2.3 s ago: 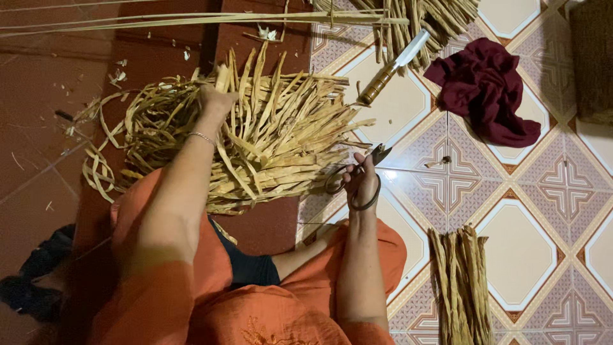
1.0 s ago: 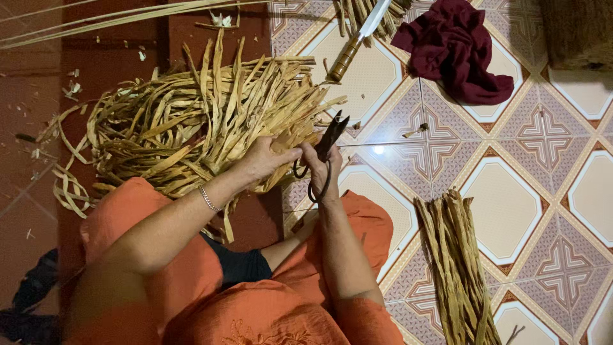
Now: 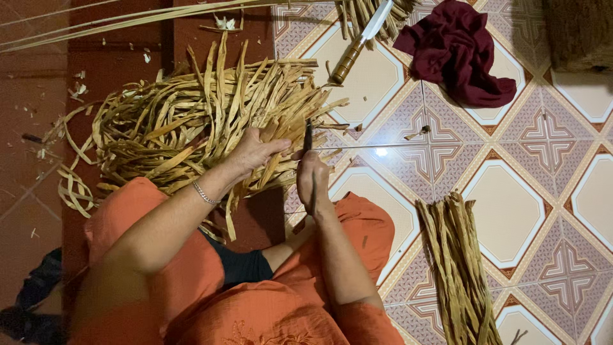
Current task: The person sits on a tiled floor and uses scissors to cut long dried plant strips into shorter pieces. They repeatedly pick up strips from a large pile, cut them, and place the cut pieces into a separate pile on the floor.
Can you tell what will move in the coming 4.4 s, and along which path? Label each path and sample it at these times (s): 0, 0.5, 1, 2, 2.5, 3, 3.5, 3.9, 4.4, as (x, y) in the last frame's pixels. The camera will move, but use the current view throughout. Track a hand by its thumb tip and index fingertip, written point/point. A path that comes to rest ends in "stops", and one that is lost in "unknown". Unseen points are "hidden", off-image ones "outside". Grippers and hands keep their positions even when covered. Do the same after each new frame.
black metal scissors: (307, 146) (331, 151) (322, 147) (315, 155) (298, 160) (306, 155) (308, 149) (336, 153) (325, 153)
bunch of dried plant strips: (274, 142) (192, 86) (212, 101) (270, 135) (268, 128) (273, 133) (278, 136) (235, 105) (231, 105)
left hand: (288, 143)/(286, 145) (208, 76)/(205, 78) (222, 97)/(215, 95) (287, 134)/(286, 137) (288, 130)/(285, 131) (290, 140)/(288, 143) (293, 145)/(290, 146) (253, 95)/(261, 101) (238, 113)/(234, 107)
right hand: (314, 154)/(297, 161) (339, 135)/(319, 138) (327, 134)/(310, 139) (296, 157)/(300, 151) (279, 166)/(284, 157) (310, 151)/(294, 142) (308, 154)/(297, 157) (347, 140)/(326, 139) (329, 139)/(313, 144)

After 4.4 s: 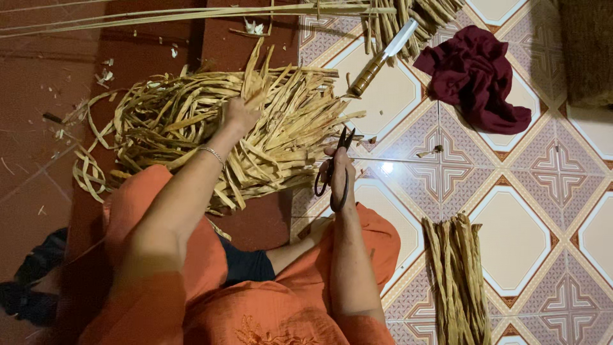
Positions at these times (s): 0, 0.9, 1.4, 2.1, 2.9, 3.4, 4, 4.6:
black metal scissors: (337, 163) (330, 163) (319, 162) (319, 163) (316, 163) (331, 154) (306, 167) (308, 187)
bunch of dried plant strips: (249, 107) (284, 132) (286, 130) (299, 145) (295, 142) (295, 146) (281, 124) (360, 170)
left hand: (255, 115)/(252, 110) (296, 135)/(294, 143) (302, 136)/(299, 135) (310, 154)/(307, 152) (308, 152)/(306, 150) (310, 156)/(305, 150) (302, 131)/(302, 135) (283, 210)/(294, 140)
right hand: (342, 150)/(326, 153) (314, 161)/(313, 155) (314, 160)/(307, 150) (319, 166)/(307, 171) (319, 166)/(304, 172) (327, 155)/(318, 160) (311, 165)/(316, 149) (407, 164)/(388, 154)

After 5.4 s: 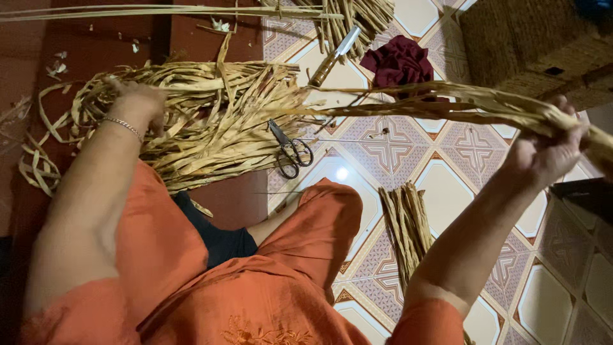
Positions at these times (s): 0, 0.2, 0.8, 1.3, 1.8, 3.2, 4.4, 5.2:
black metal scissors: (289, 149) (289, 149) (289, 149) (289, 149) (289, 149) (308, 153) (311, 135) (306, 120)
bunch of dried plant strips: (498, 107) (493, 83) (335, 147) (237, 128) (211, 119) (206, 127) (215, 125) (223, 139)
left hand: (159, 129)/(162, 102) (224, 130)/(235, 113) (279, 39)/(298, 54) (224, 23)/(230, 37) (239, 47)/(240, 59) (225, 56)/(214, 64) (232, 73)/(227, 72) (258, 104)/(256, 97)
right hand: (589, 128)/(581, 111) (547, 75)/(547, 54) (347, 172)/(338, 150) (242, 225)/(239, 204) (243, 199)/(232, 194) (301, 153)/(311, 156) (324, 127)/(302, 125) (310, 125)/(292, 128)

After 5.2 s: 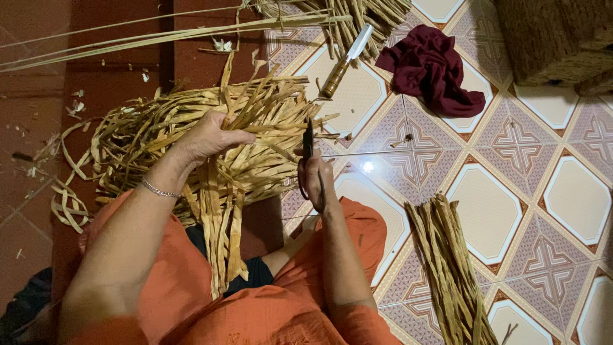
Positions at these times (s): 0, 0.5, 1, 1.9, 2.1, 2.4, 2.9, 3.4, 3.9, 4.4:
black metal scissors: (307, 156) (307, 157) (305, 156) (313, 158) (314, 160) (310, 163) (309, 166) (304, 172) (303, 158) (310, 156)
bunch of dried plant strips: (220, 182) (220, 189) (220, 192) (222, 194) (222, 193) (222, 198) (223, 200) (223, 202) (224, 203) (207, 180)
left hand: (254, 140)/(254, 131) (262, 135)/(261, 141) (267, 145)/(268, 150) (270, 155)/(270, 158) (270, 155)/(270, 154) (268, 161)/(268, 156) (266, 170)/(270, 163) (262, 169)/(270, 157) (267, 171)/(271, 163) (217, 98)/(216, 116)
right hand: (315, 157)/(298, 156) (314, 164)/(297, 149) (303, 165)/(298, 151) (313, 167)/(305, 158) (309, 170)/(310, 149) (301, 174)/(309, 152) (305, 173)/(303, 156) (298, 177)/(300, 164) (305, 163)/(300, 172) (305, 167)/(316, 153)

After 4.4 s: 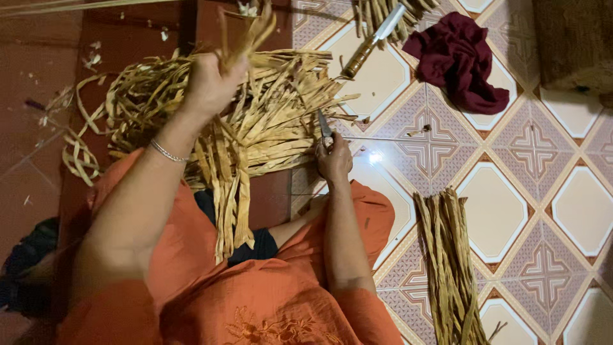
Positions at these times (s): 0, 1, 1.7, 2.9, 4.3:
black metal scissors: (326, 134) (314, 144) stops
bunch of dried plant strips: (225, 144) (448, 190) (450, 300) hidden hidden
left hand: (245, 59)/(240, 79) (271, 121)/(273, 78) (248, 117)/(247, 101) (261, 107)/(243, 101) (244, 176)/(256, 172)
right hand: (320, 145)/(332, 133) (482, 192)/(471, 190) outside (328, 144)/(325, 141) (340, 144)/(327, 134)

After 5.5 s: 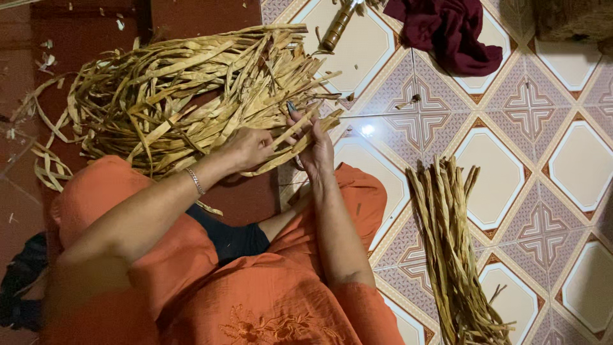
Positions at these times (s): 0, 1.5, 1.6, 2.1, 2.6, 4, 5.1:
black metal scissors: (294, 117) (294, 117) (294, 117) (294, 117) (294, 117) (303, 123) (301, 141)
bunch of dried plant strips: (287, 149) (284, 154) (289, 153) (280, 149) (281, 141) (242, 124) (260, 127)
left hand: (271, 150)/(270, 153) (286, 139)/(283, 121) (273, 145)/(270, 130) (283, 123)/(278, 120) (284, 117)/(279, 105) (262, 95)/(258, 96) (284, 118)/(279, 103)
right hand: (320, 122)/(308, 112) (307, 123)/(309, 127) (322, 121)/(320, 122) (312, 121)/(291, 118) (315, 130)/(285, 119) (299, 137)/(316, 126) (313, 133)/(292, 137)

